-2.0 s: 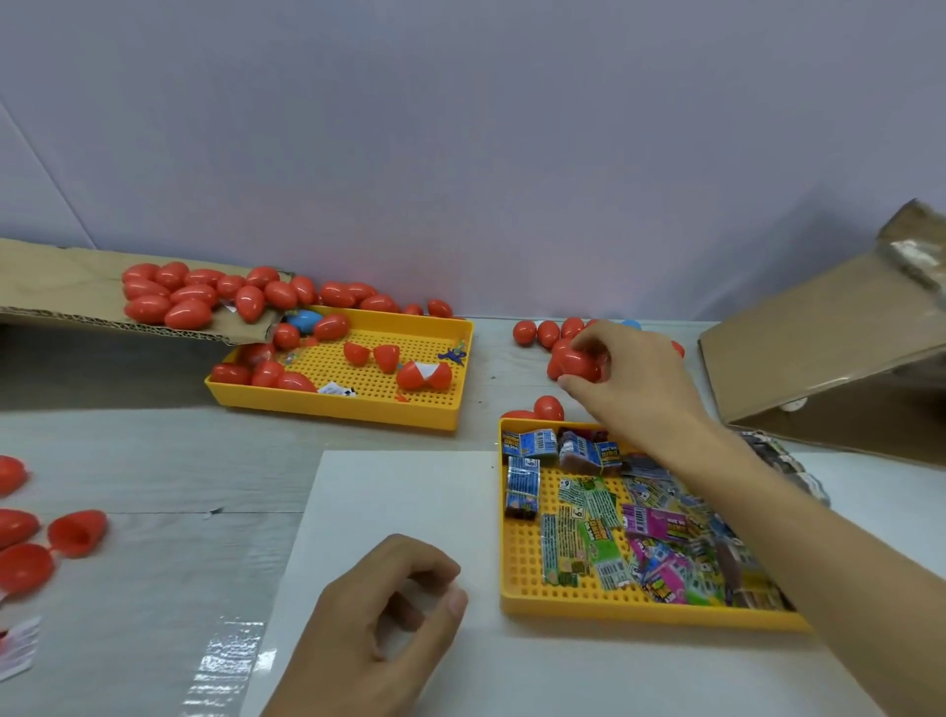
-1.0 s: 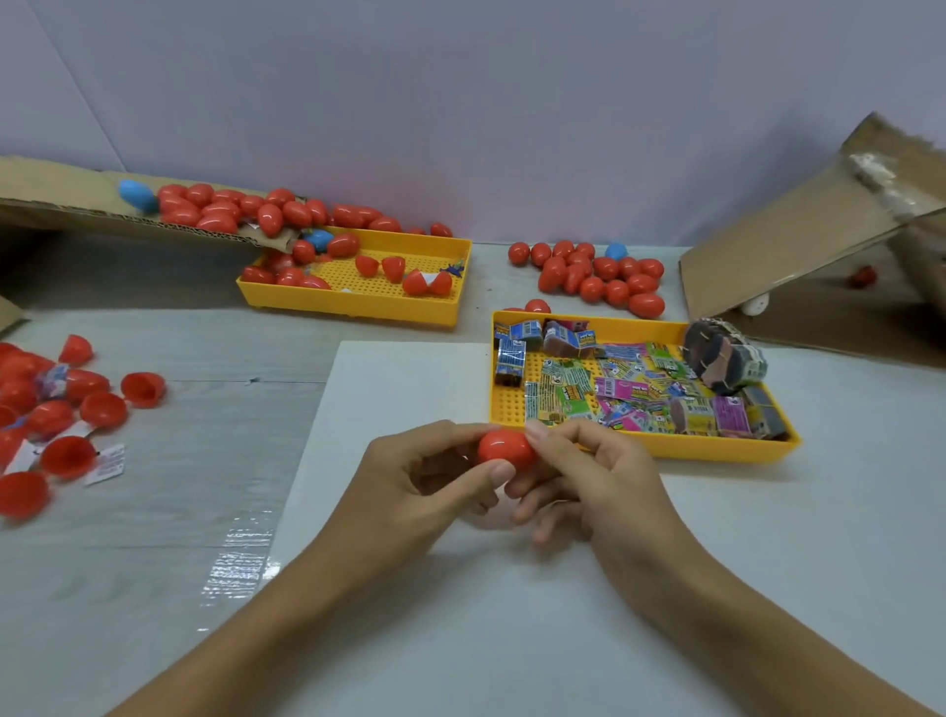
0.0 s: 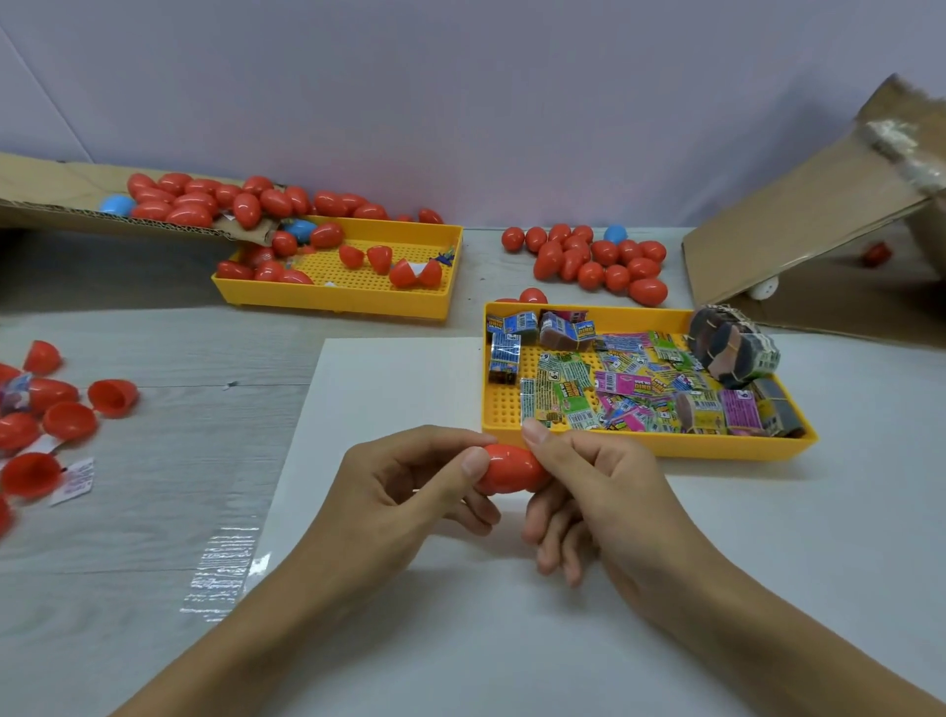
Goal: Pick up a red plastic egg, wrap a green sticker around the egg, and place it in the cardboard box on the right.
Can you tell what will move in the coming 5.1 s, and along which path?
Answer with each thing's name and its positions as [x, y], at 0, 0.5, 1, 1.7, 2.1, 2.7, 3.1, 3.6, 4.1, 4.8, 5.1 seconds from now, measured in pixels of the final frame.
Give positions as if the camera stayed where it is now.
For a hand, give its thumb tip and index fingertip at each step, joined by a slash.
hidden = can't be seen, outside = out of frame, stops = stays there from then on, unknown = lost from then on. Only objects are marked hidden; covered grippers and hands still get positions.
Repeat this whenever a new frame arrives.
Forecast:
red plastic egg: [510, 469] [506, 472] [491, 494] [492, 449] [490, 448] [487, 462] [487, 456] [477, 457] [463, 469] [458, 442] [468, 460]
green sticker: [578, 409] [578, 409] [578, 409] [578, 409] [578, 409] [582, 408] [575, 412] [578, 372] [520, 456] [504, 449] [522, 470]
left hand: [477, 458]/[499, 443] [505, 492]/[496, 445] [477, 437]/[468, 520] [498, 482]/[487, 413] [494, 477]/[484, 411] [493, 495]/[500, 444] [488, 477]/[514, 443] [495, 474]/[497, 448] [498, 462]/[513, 461] [496, 469]/[497, 455] [511, 484]/[510, 469]
right hand: [525, 428]/[523, 484] [528, 428]/[529, 503] [510, 443]/[520, 542] [510, 466]/[501, 438] [594, 404]/[580, 386] [558, 391]/[573, 394] [563, 394]/[588, 372] [591, 360]/[602, 358] [534, 435]/[536, 412] [521, 452]/[504, 465] [536, 466]/[501, 431]

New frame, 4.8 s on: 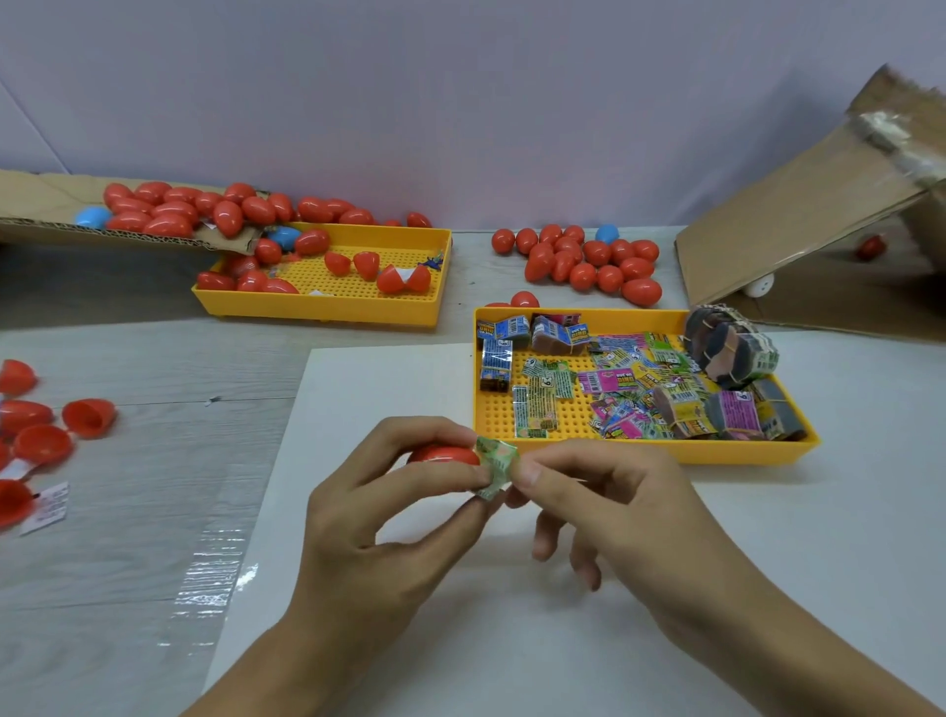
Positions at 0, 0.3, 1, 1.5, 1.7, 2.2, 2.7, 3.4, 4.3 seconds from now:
red plastic egg: [446, 460] [458, 478] [456, 484] [459, 492] [456, 489] [462, 500] [473, 491] [479, 487] [492, 482]
green sticker: [495, 466] [514, 488] [520, 484] [519, 486] [511, 487] [520, 492] [515, 493] [513, 495] [518, 501]
left hand: [488, 487]/[488, 472] [504, 502]/[503, 486] [503, 504]/[499, 477] [507, 515]/[505, 495] [499, 507]/[498, 502] [502, 507]/[506, 488] [501, 510]/[502, 460] [489, 505]/[503, 442] [486, 497]/[492, 436]
right hand: [512, 469]/[496, 483] [530, 484]/[492, 448] [511, 487]/[503, 475] [511, 490]/[499, 469] [515, 491]/[497, 463] [531, 481]/[510, 463] [529, 478]/[506, 457] [527, 480]/[501, 465] [517, 483]/[487, 460]

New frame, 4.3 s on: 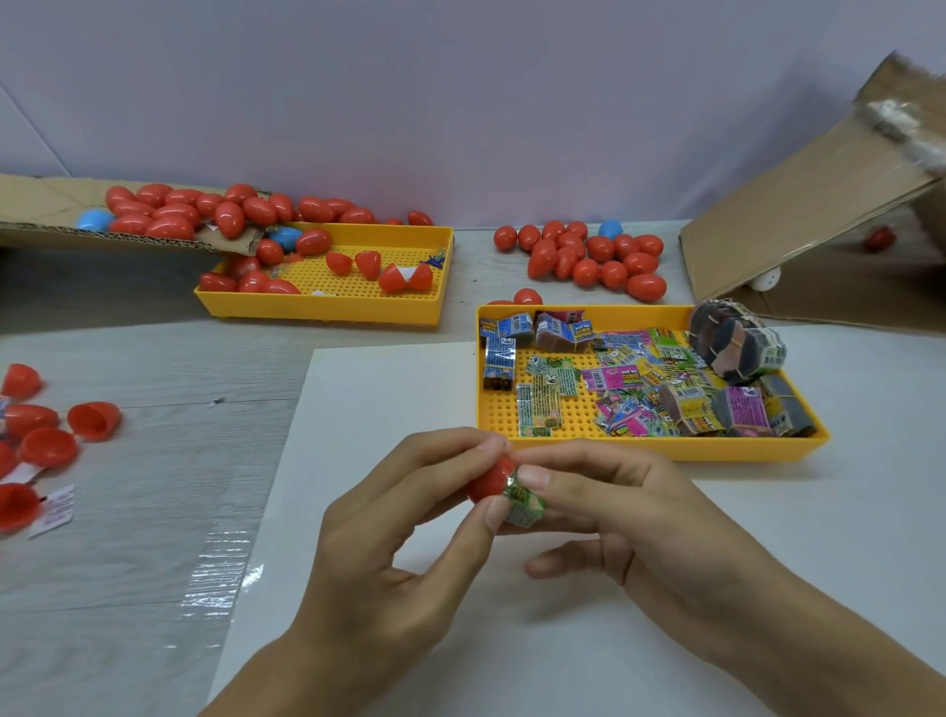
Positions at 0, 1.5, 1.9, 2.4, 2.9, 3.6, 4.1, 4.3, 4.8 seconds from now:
red plastic egg: [495, 482] [521, 486] [537, 502] [510, 477] [498, 483] [500, 471] [503, 473] [508, 474] [821, 166]
green sticker: [522, 501] [538, 495] [540, 505] [511, 475] [501, 483] [496, 471] [501, 471] [506, 474] [815, 165]
left hand: [490, 497]/[495, 436] [515, 517]/[499, 432] [514, 514]/[514, 447] [496, 487]/[498, 420] [499, 510]/[497, 443] [496, 494]/[493, 439] [490, 499]/[487, 448] [500, 492]/[489, 440] [505, 515]/[478, 455]
right hand: [521, 483]/[490, 460] [536, 478]/[490, 482] [539, 471]/[490, 473] [546, 452]/[507, 467] [532, 471]/[507, 487] [540, 468]/[519, 439] [524, 502]/[506, 448] [527, 499]/[516, 437] [862, 187]/[880, 135]

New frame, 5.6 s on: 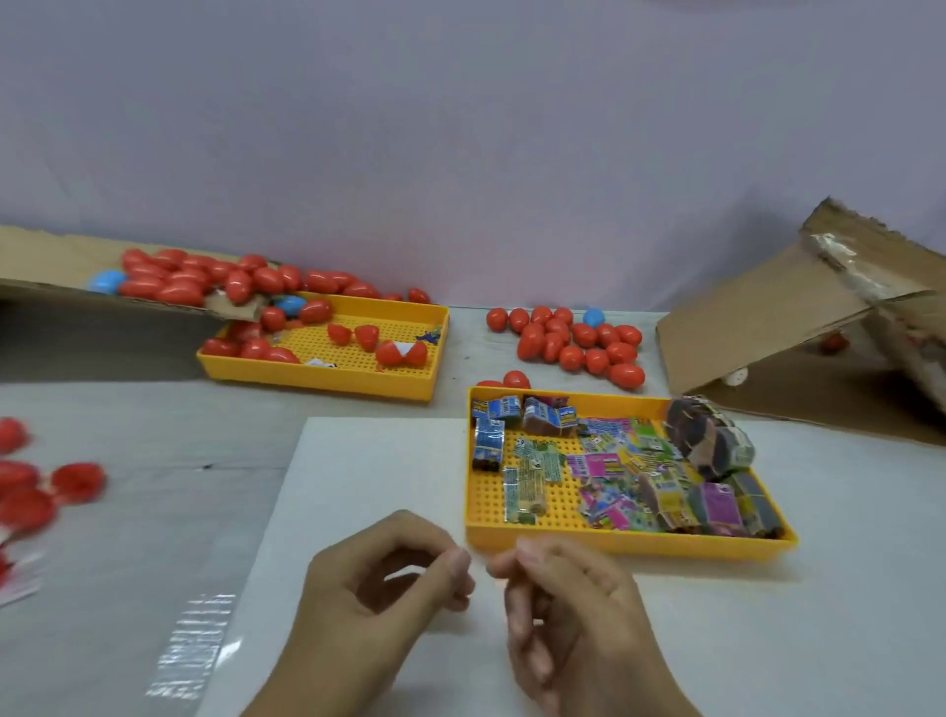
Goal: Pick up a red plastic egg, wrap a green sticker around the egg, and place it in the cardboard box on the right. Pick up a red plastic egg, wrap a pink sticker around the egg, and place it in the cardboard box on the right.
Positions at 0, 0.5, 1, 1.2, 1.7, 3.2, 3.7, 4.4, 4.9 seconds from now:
red plastic egg: [282, 356] [282, 356] [305, 327] [312, 318] [484, 516] [501, 546] [502, 544] [503, 549] [505, 558]
left hand: [478, 553]/[459, 573] [269, 299]/[278, 295] [318, 352]/[280, 351] [323, 333]/[307, 324] [524, 554]/[505, 493] [498, 567]/[488, 523] [509, 592]/[497, 512] [516, 599]/[500, 515] [524, 619]/[506, 528]
right hand: [522, 572]/[488, 597] [476, 628]/[450, 627] [474, 605]/[453, 633] [490, 600]/[450, 621] [527, 534]/[494, 614] [537, 558]/[505, 515] [526, 568]/[505, 517] [530, 579]/[507, 515] [640, 471]/[646, 455]

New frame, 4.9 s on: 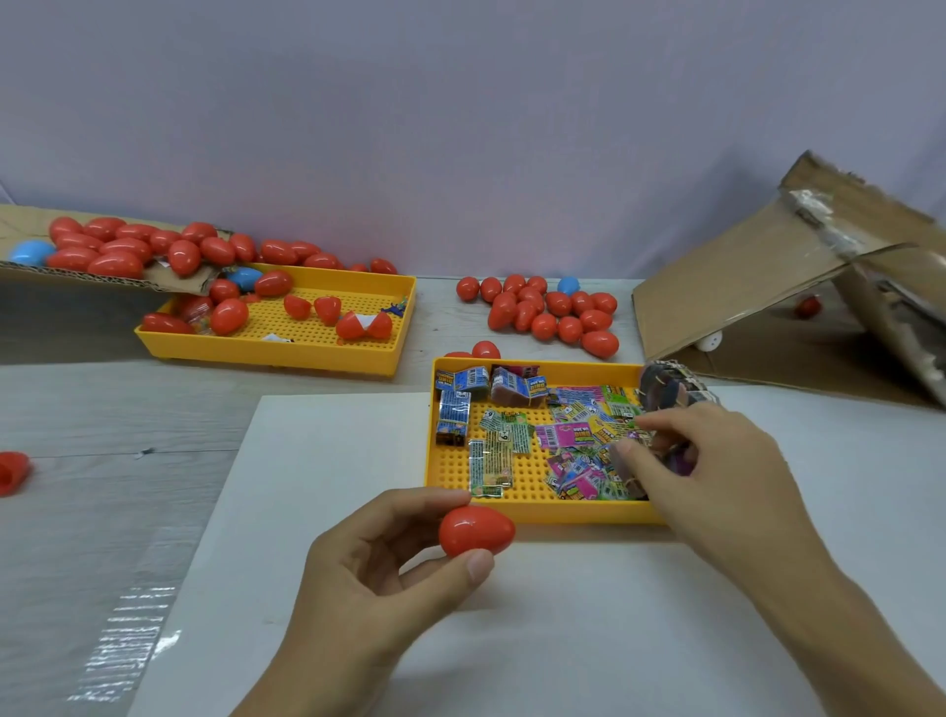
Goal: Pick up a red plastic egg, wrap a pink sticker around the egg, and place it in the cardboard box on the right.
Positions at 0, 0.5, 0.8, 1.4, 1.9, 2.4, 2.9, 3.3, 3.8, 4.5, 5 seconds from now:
red plastic egg: [476, 531] [483, 531] [481, 530] [473, 527] [459, 536] [442, 549] [433, 550] [444, 555] [459, 584] [434, 548] [421, 554]
pink sticker: [563, 435] [554, 438] [573, 466] [583, 442] [589, 433] [490, 557] [500, 550] [474, 515] [523, 579] [491, 524] [479, 528]
left hand: [491, 594]/[475, 500] [502, 589]/[484, 499] [497, 583]/[484, 503] [492, 580]/[472, 502] [482, 570]/[464, 502] [521, 576]/[512, 534] [479, 542]/[495, 541] [501, 563]/[508, 543] [517, 589]/[518, 595] [483, 549]/[489, 531] [488, 549]/[477, 553]
right hand: [620, 438]/[628, 422] [570, 439]/[552, 401] [580, 454]/[573, 444] [586, 444]/[586, 451] [601, 443]/[574, 484] [506, 549]/[515, 580] [509, 543]/[518, 567] [505, 551]/[487, 556] [506, 564]/[503, 555] [524, 546]/[514, 522] [491, 573]/[491, 491]

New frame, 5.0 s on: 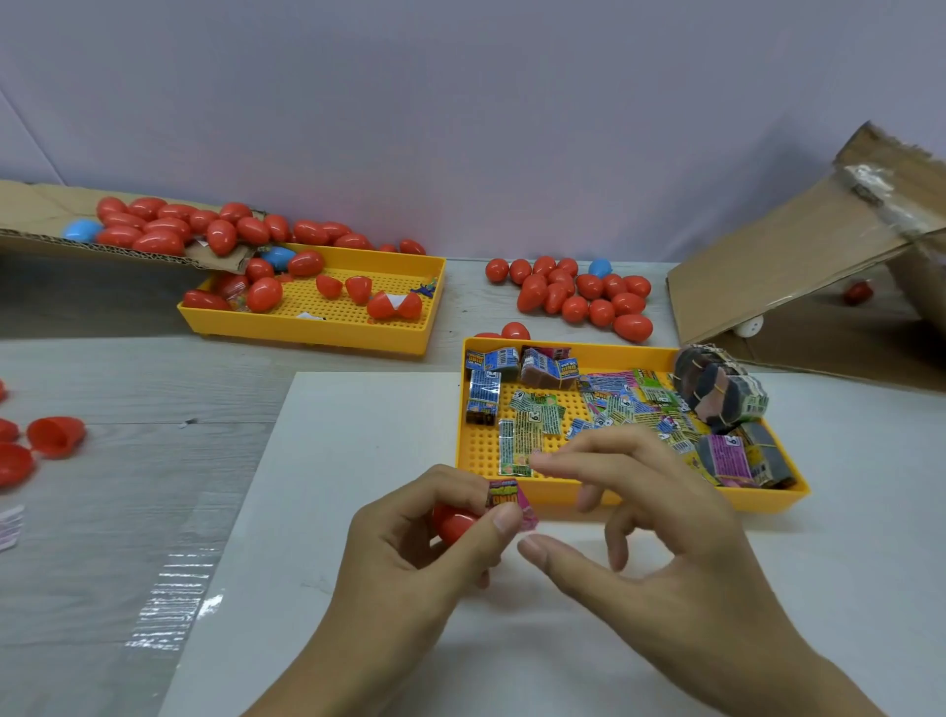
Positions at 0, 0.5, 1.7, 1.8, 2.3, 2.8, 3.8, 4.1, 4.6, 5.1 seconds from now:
red plastic egg: [455, 525] [462, 522] [481, 529] [482, 519] [491, 518] [499, 518] [504, 522] stops
pink sticker: [513, 503] [551, 507] [550, 515] [552, 512] [545, 530] [546, 528] [549, 532] stops
left hand: [522, 523]/[509, 527] [534, 552]/[514, 525] [523, 542]/[534, 509] [521, 541]/[528, 464] [529, 556]/[514, 492] [523, 547]/[520, 481] [532, 553]/[525, 495] [538, 553]/[526, 497] [530, 556]/[529, 474] [527, 550]/[515, 473]
right hand: [526, 546]/[526, 465] [553, 519]/[546, 526] [547, 507]/[538, 498] [551, 503]/[542, 489] [541, 518]/[535, 521] [549, 516]/[538, 513] [550, 517]/[547, 529] [543, 522]/[542, 533] [549, 523]/[533, 520] [541, 529]/[526, 520]

